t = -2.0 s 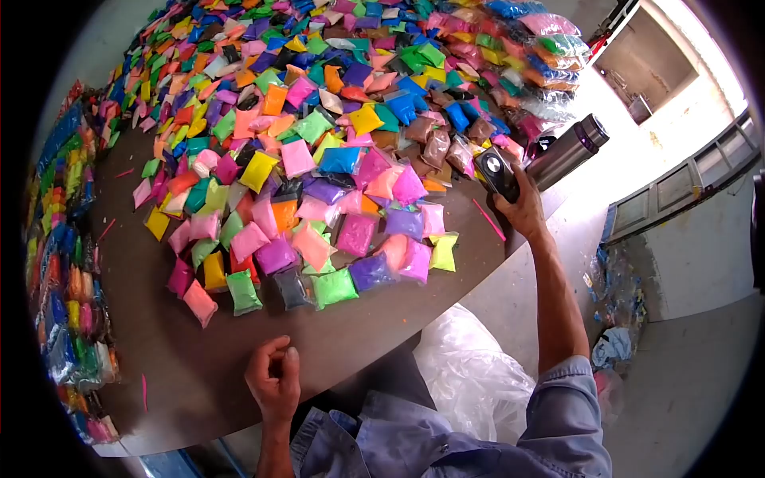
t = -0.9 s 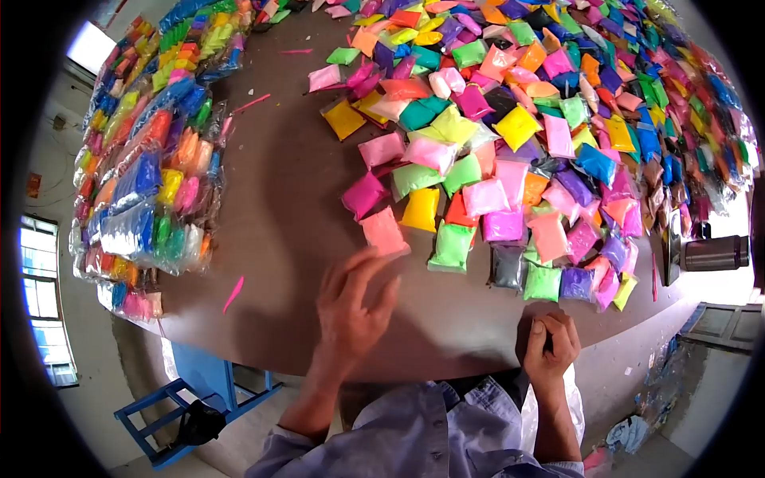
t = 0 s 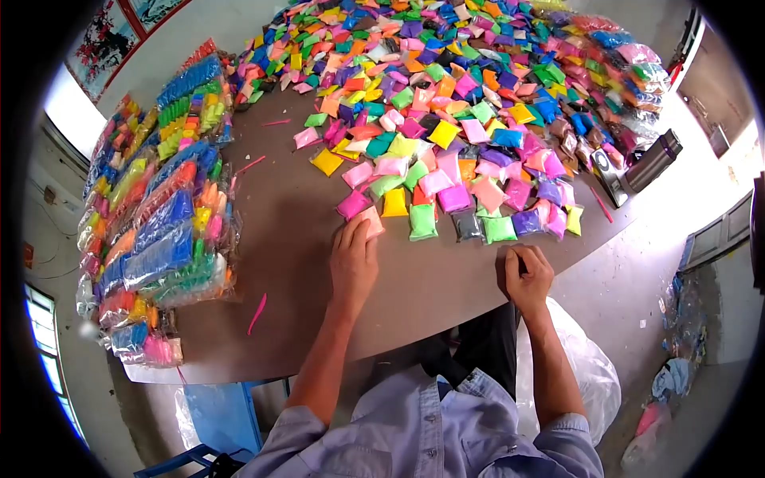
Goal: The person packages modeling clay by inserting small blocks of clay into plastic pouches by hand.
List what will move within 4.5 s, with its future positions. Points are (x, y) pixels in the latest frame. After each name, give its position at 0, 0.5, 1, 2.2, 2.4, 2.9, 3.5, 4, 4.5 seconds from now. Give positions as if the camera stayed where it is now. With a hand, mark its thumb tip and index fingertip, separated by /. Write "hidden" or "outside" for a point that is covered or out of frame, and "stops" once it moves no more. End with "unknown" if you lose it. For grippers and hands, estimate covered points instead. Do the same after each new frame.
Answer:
light pink clay pouch: (435, 182) (435, 182) (435, 182) (435, 182) (435, 182) (435, 182) (435, 182) (444, 236) (453, 298)
left hand: (374, 238)/(368, 221) (370, 238)/(366, 221) (369, 242)/(361, 218) (375, 242)/(359, 219) (375, 239)/(359, 221) (371, 234)/(359, 224) (376, 241)/(363, 223) (442, 193)/(438, 174) (441, 308)/(450, 289)
right hand: (513, 252)/(513, 250) (517, 252)/(518, 251) (515, 253)/(517, 250) (512, 287)/(519, 274) (507, 292)/(515, 278) (472, 322)/(476, 307) (460, 311)/(465, 300) (464, 307)/(465, 295) (469, 298)/(471, 285)

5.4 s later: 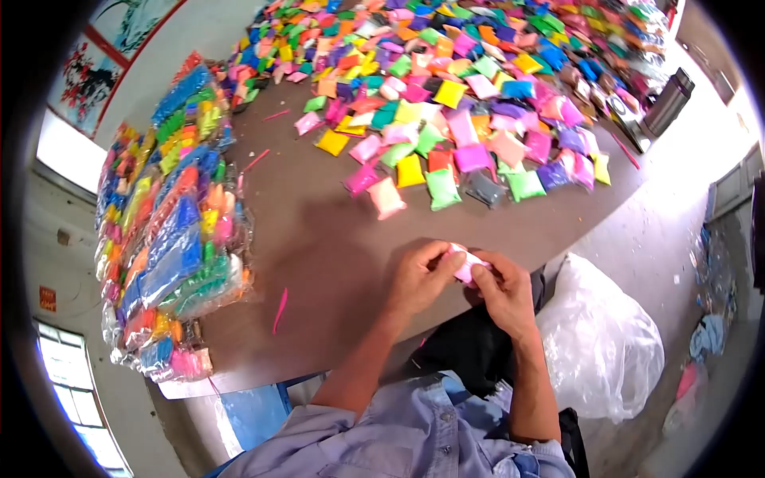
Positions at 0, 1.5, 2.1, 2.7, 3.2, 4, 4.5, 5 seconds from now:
light pink clay pouch: (467, 265) (453, 250) (459, 254) (457, 260) (449, 267) (464, 253) (471, 249) (466, 254)
right hand: (476, 267)/(470, 260) (467, 261)/(469, 265) (475, 261)/(469, 254) (471, 264)/(469, 260) (469, 265)/(466, 260) (479, 254)/(475, 253) stops

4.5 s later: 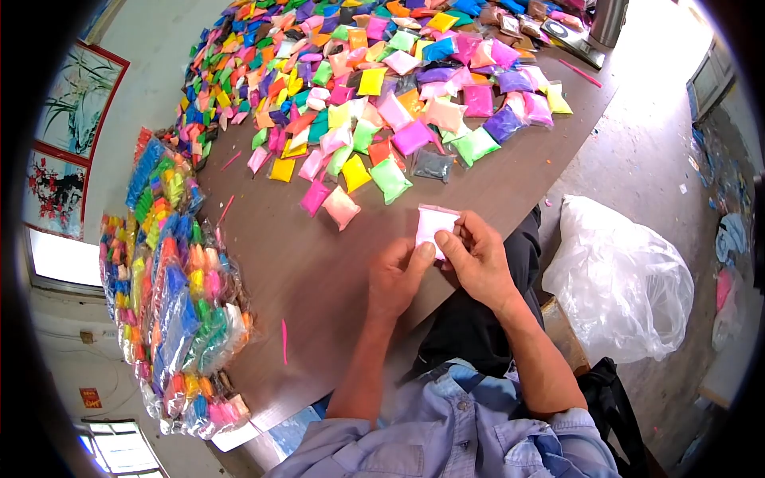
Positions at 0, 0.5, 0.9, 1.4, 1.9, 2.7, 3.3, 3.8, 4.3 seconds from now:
light pink clay pouch: (435, 231) (431, 238) (428, 243) (423, 255) (420, 260) (416, 233) (415, 223) (421, 218) (414, 234)
left hand: (428, 246)/(431, 250) (420, 240)/(426, 240) (421, 245)/(425, 243) (413, 244)/(417, 244) (409, 242)/(415, 244) (415, 229)/(416, 229) (413, 229)/(412, 233) (415, 228)/(406, 241) (402, 224)/(405, 227)
right hand: (439, 236)/(439, 234) (438, 234)/(436, 236) (437, 234)/(432, 233) (434, 240)/(431, 241) (428, 244)/(432, 244) (421, 207)/(423, 219) (424, 205)/(426, 221) (431, 201)/(424, 206) (423, 213)/(426, 226)

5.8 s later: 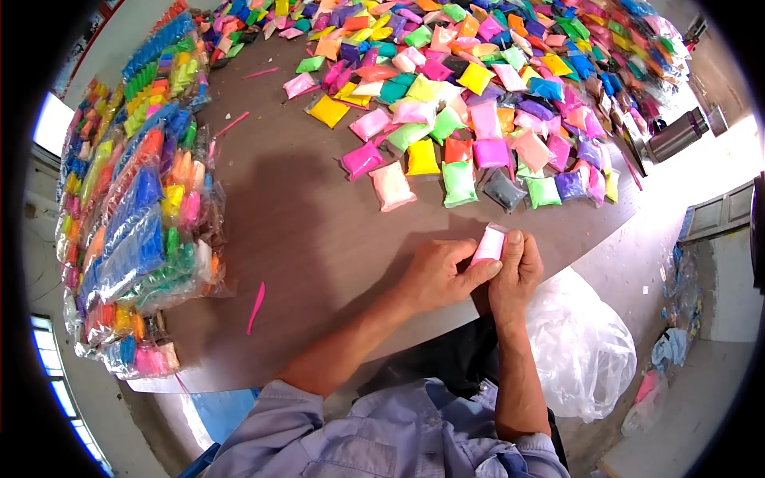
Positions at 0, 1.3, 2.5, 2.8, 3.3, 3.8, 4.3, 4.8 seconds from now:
light pink clay pouch: (489, 247) (473, 264) (477, 263) (478, 262) (481, 257) (486, 245) (489, 247) (477, 261)
left hand: (496, 265)/(472, 265) (476, 243)/(470, 247) (475, 238)/(469, 250) (475, 236)/(468, 248) (482, 255)/(475, 254) (483, 256)/(482, 246) (483, 255)/(475, 249) (478, 251)/(476, 249)
right hand: (514, 233)/(498, 246) (491, 237)/(486, 248) (500, 238)/(492, 250) (502, 236)/(492, 251) (505, 235)/(495, 248) (504, 236)/(495, 250) (502, 238)/(495, 251) (498, 242)/(492, 251)

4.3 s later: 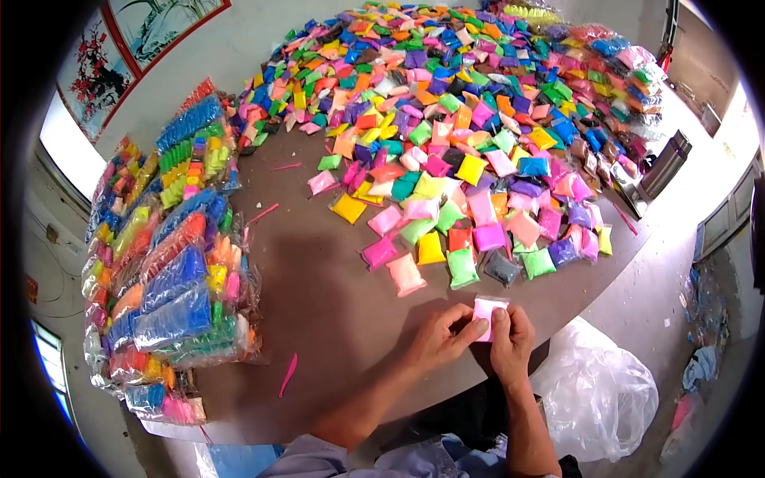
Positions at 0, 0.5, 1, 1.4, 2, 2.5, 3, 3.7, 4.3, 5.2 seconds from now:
light pink clay pouch: (488, 318) (479, 331) (476, 335) (477, 334) (483, 328) (485, 321) (488, 315) (487, 321) (475, 330) (473, 333)

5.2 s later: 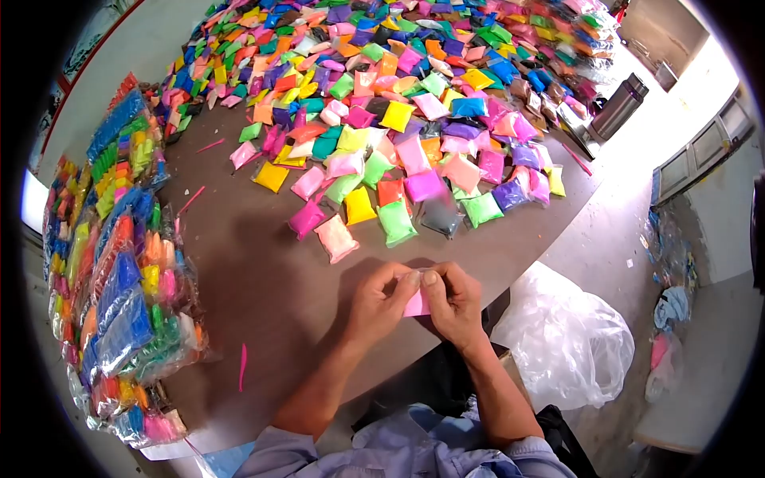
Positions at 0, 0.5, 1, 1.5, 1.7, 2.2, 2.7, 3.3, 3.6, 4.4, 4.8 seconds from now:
light pink clay pouch: (417, 295) (420, 281) (425, 273) (424, 266) (428, 267) (423, 284) (420, 291) (422, 289) (423, 286) (426, 276) (424, 272)
left hand: (415, 276)/(415, 280) (418, 277)/(413, 283) (423, 282)/(421, 283) (417, 280)/(416, 273) (420, 281)/(422, 273) (419, 279)/(418, 275) (412, 274)/(414, 275) (410, 273)/(415, 276) (411, 272)/(417, 276) (422, 279)/(424, 277) (403, 265)/(417, 256)
right hand: (429, 274)/(428, 278) (433, 271)/(432, 276) (437, 266)/(436, 277) (434, 267)/(430, 266) (436, 267)/(432, 268) (437, 270)/(432, 274) (434, 271)/(431, 277) (441, 266)/(434, 276) (442, 264)/(435, 278) (443, 255)/(438, 254) (446, 255)/(437, 251)

